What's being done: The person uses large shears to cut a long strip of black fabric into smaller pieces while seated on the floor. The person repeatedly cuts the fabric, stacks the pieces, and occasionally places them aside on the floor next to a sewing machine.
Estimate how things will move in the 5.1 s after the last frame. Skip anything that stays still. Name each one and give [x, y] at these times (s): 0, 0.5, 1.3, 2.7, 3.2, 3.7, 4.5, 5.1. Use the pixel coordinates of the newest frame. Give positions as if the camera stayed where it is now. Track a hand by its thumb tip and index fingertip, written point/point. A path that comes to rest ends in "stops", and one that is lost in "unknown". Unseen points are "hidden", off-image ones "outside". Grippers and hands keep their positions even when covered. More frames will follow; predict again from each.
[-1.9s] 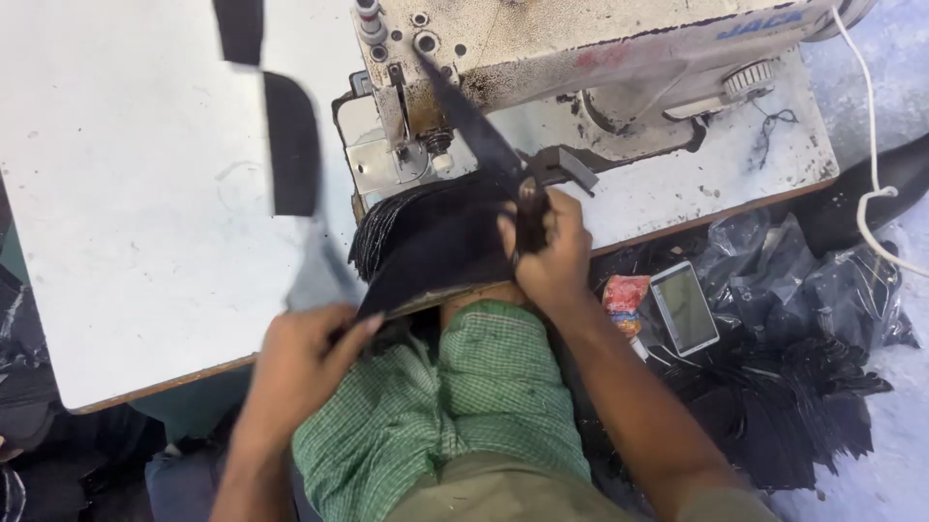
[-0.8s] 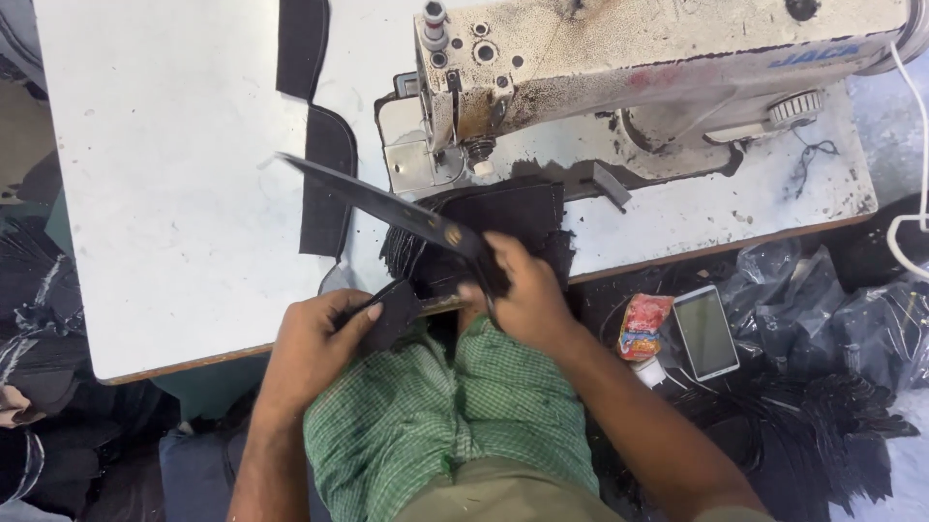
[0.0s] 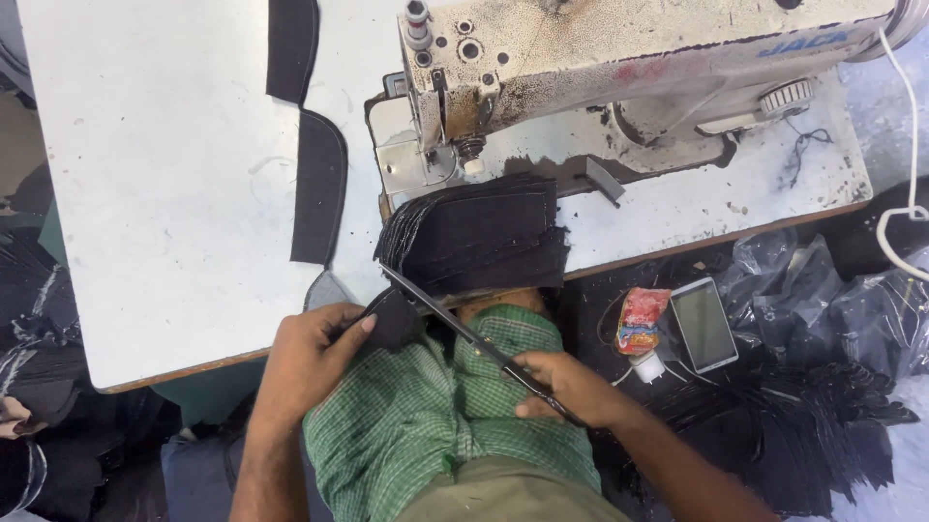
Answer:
large black shears: [476, 342] [406, 302] [423, 217] [492, 365] [487, 305] [400, 187] [383, 227] [376, 253]
long strip of linked fabric pieces: [319, 188] [354, 182] [330, 138] [311, 209] [328, 190] [347, 143] [306, 176] [312, 171]
left hand: [371, 325]/[368, 316] [407, 398]/[403, 373] [400, 254]/[384, 290] [364, 328]/[369, 327] [423, 340]/[393, 308] [401, 226]/[385, 247] [343, 322]/[319, 340] [402, 402]/[366, 357]
right hand: [516, 418]/[499, 372] [451, 393]/[448, 331] [520, 236]/[513, 205] [542, 449]/[523, 393] [517, 369]/[535, 323] [497, 233]/[485, 188] [450, 301]/[477, 243] [425, 368]/[430, 304]

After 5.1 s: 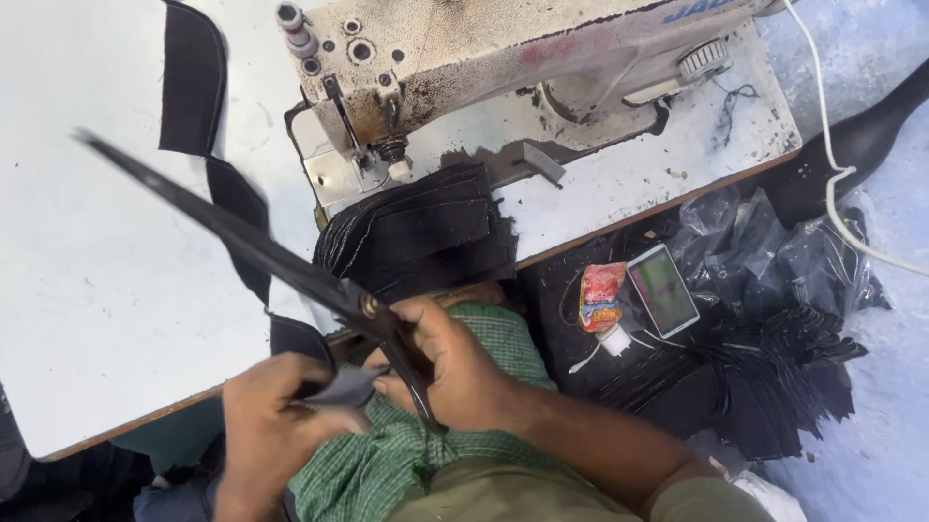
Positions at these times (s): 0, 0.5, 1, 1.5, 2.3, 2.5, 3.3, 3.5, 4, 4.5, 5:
large black shears: [312, 280] [413, 233] [370, 188] [282, 223] [422, 307] [463, 358] [363, 298] [371, 292] [471, 164] [321, 234] [310, 210]
long strip of linked fabric pieces: [235, 203] [239, 186] [268, 168] [262, 180] [263, 236] [260, 237] [261, 222] [262, 229] [258, 221] [252, 188] [247, 187]
left hand: [366, 426]/[324, 385] [287, 406]/[278, 382] [346, 275]/[331, 292] [338, 322]/[326, 317] [325, 357]/[315, 338] [327, 358]/[319, 338] [367, 390]/[365, 380] [296, 362]/[317, 338] [369, 313]/[366, 325] [351, 256]/[345, 294] [336, 337]/[343, 322]
right hand: [380, 390]/[378, 323] [455, 340]/[468, 272] [474, 198]/[457, 171] [405, 245]/[378, 206] [466, 395]/[446, 330] [517, 436]/[488, 389] [402, 384]/[403, 322] [402, 406]/[394, 325] [495, 216]/[515, 177] [425, 250]/[399, 201] [385, 244]/[389, 195]

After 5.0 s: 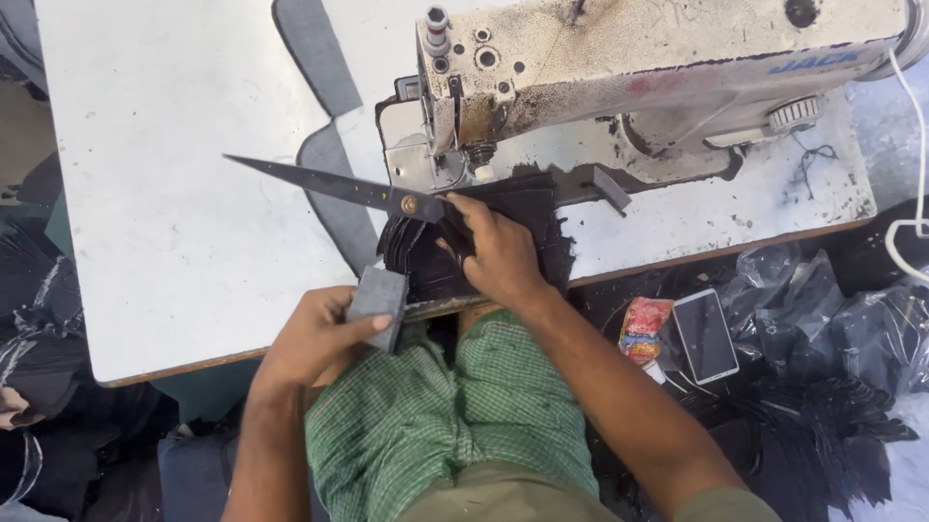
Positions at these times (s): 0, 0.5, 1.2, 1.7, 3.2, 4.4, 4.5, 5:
large black shears: [380, 197] [477, 303] [484, 348] [425, 284] [383, 193] [488, 350] [485, 350] [477, 344]
long strip of linked fabric pieces: [331, 167] [320, 197] [321, 203] [339, 190] [319, 142] [317, 203] stops
left hand: [388, 321]/[393, 308] [370, 310]/[375, 310] [374, 316]/[376, 321] [416, 379]/[408, 373] [389, 300]/[370, 311] [359, 319]/[365, 313] [360, 321]/[367, 316] [364, 357]/[369, 350]
right hand: [443, 240]/[456, 194] [522, 407]/[504, 335] [523, 422]/[509, 379] [451, 380]/[458, 314] [443, 238]/[460, 198] [535, 431]/[515, 373] [534, 432]/[512, 372] [511, 424]/[510, 369]

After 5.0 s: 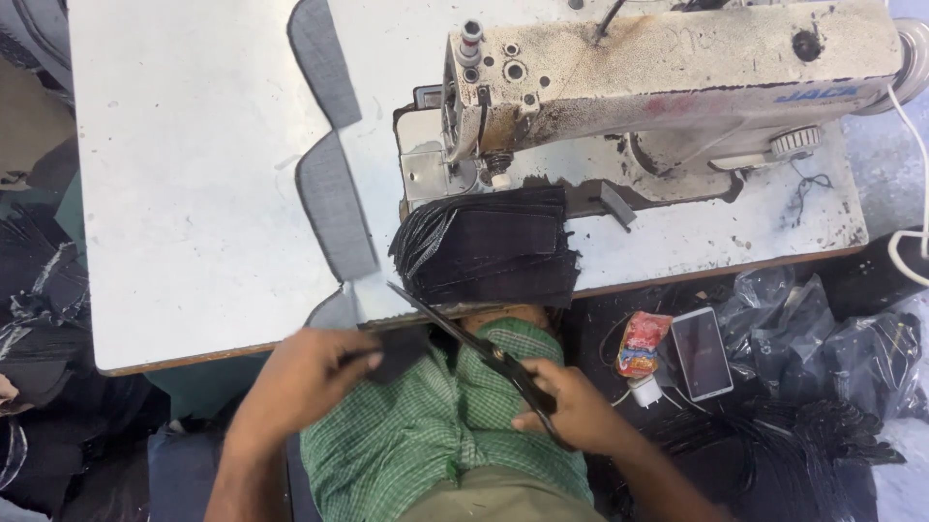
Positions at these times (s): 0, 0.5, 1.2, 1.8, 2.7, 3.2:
large black shears: [482, 348] [587, 239] [399, 225] [447, 229] [445, 366] [314, 306]
long strip of linked fabric pieces: [334, 200] [341, 158] [357, 139] [339, 188] [332, 214] [345, 202]
left hand: [376, 354]/[380, 347] [379, 378]/[369, 370] [418, 256]/[398, 284] [387, 312]/[383, 304] [401, 371]/[385, 352] [270, 273]/[327, 296]
right hand: [514, 428]/[513, 374] [542, 332]/[573, 281] [465, 250]/[468, 209] [483, 307]/[498, 248] [477, 443]/[465, 375] [489, 306]/[470, 181]

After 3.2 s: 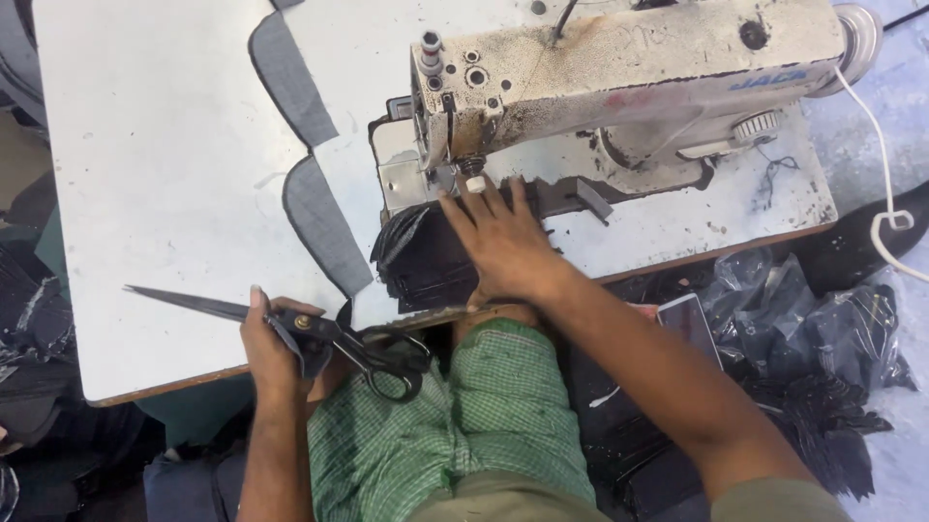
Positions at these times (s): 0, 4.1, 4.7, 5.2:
large black shears: [298, 322] [376, 396] [493, 312] [678, 238]
long strip of linked fabric pieces: [322, 218] [366, 203] [373, 239] [345, 231]
curved black fabric piece: hidden hidden [461, 408] [526, 316]
left hand: [251, 292]/[311, 312] [324, 355]/[347, 367] [475, 391]/[436, 381] [433, 375]/[419, 387]
right hand: [471, 308]/[443, 188] [483, 475]/[449, 401] [483, 425]/[496, 359] [581, 312]/[621, 283]

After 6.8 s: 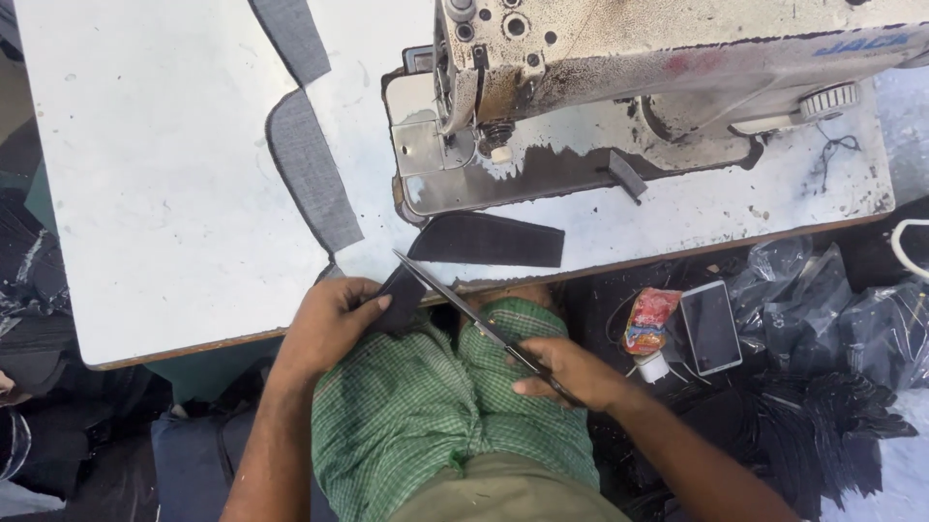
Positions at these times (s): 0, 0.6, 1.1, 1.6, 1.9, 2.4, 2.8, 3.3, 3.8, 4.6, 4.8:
large black shears: [479, 322] [582, 244] [543, 209] [405, 217] [425, 225] [494, 348] [463, 315] [599, 221] [523, 224] [473, 300] [496, 351]
long strip of linked fabric pieces: [312, 171] [299, 193] [341, 111] [302, 144] [308, 182] [315, 187] [307, 182] [294, 138] [313, 144] [309, 186] [313, 185]
curved black fabric piece: [398, 300] [445, 326] [485, 242] [498, 237] [488, 232] [488, 232] [488, 232] [488, 232] hidden hidden hidden
curved black fabric piece: hidden hidden hidden [381, 307] [385, 299] [390, 303] [399, 347] [470, 306] [478, 242] [482, 232] [482, 232]
left hand: [386, 303]/[388, 298] [363, 341]/[365, 341] [421, 248]/[407, 256] [384, 299]/[366, 297] [374, 305]/[372, 303] [380, 309]/[380, 307] [385, 352]/[380, 350] [383, 350]/[375, 348] [425, 260]/[405, 281] [366, 307]/[366, 307] [369, 308]/[367, 307]
right hand: [516, 393]/[509, 371] [517, 338]/[541, 299] [552, 251]/[588, 235] [474, 260]/[473, 222] [465, 289]/[484, 245] [529, 416]/[517, 383] [492, 398]/[493, 349] [539, 299]/[572, 263] [535, 252]/[568, 233] [506, 385]/[500, 335] [536, 426]/[523, 391]

